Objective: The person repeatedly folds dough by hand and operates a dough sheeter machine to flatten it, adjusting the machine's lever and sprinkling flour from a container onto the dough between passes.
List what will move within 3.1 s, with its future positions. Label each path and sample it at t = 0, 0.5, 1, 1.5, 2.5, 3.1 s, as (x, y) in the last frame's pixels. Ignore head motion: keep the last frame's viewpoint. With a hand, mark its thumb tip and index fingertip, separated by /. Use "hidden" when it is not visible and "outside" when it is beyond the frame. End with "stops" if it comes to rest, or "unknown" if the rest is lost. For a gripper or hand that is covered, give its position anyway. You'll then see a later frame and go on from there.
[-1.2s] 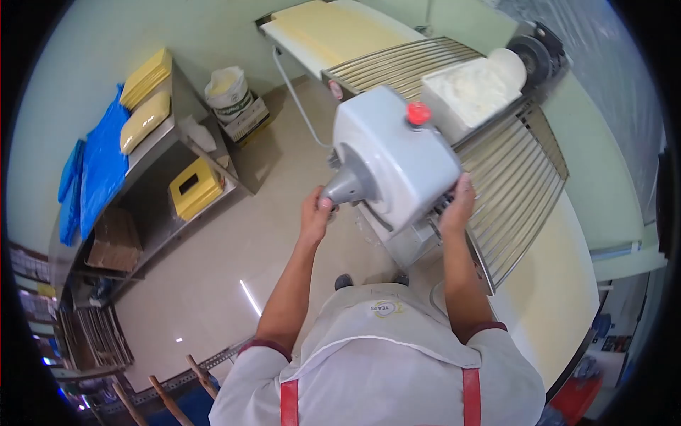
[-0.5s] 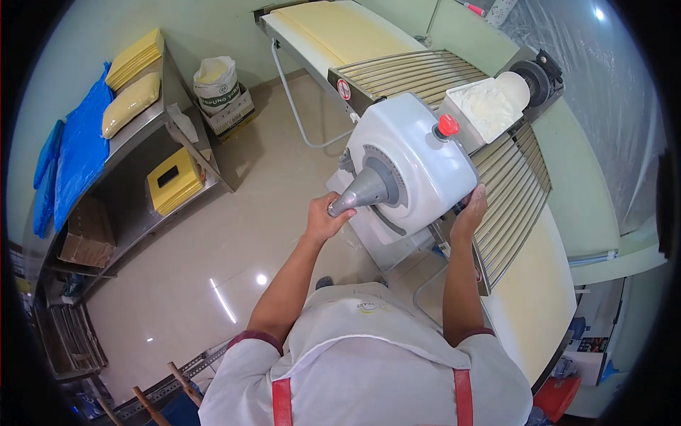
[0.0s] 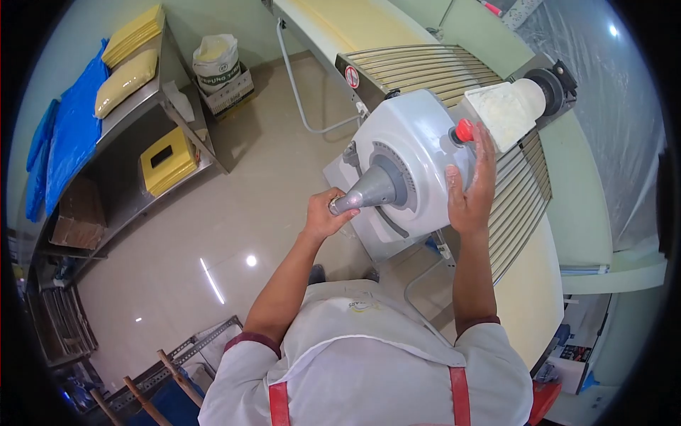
grey sheeter adjustment lever: (364, 193) (362, 195) (412, 199) hidden hidden hidden
long yellow dough sheet: (367, 32) (367, 32) (367, 32) (492, 237) (532, 287) (515, 278)
left hand: (357, 213)/(344, 202) (356, 213)/(343, 202) (419, 226)/(397, 199) (543, 281)/(549, 272) (603, 248)/(598, 256) (545, 172)/(541, 157)
right hand: (454, 165)/(479, 129) (450, 163)/(473, 127) (517, 268)/(527, 259) (513, 333)/(527, 330) (574, 326)/(579, 321) (522, 301)/(534, 292)

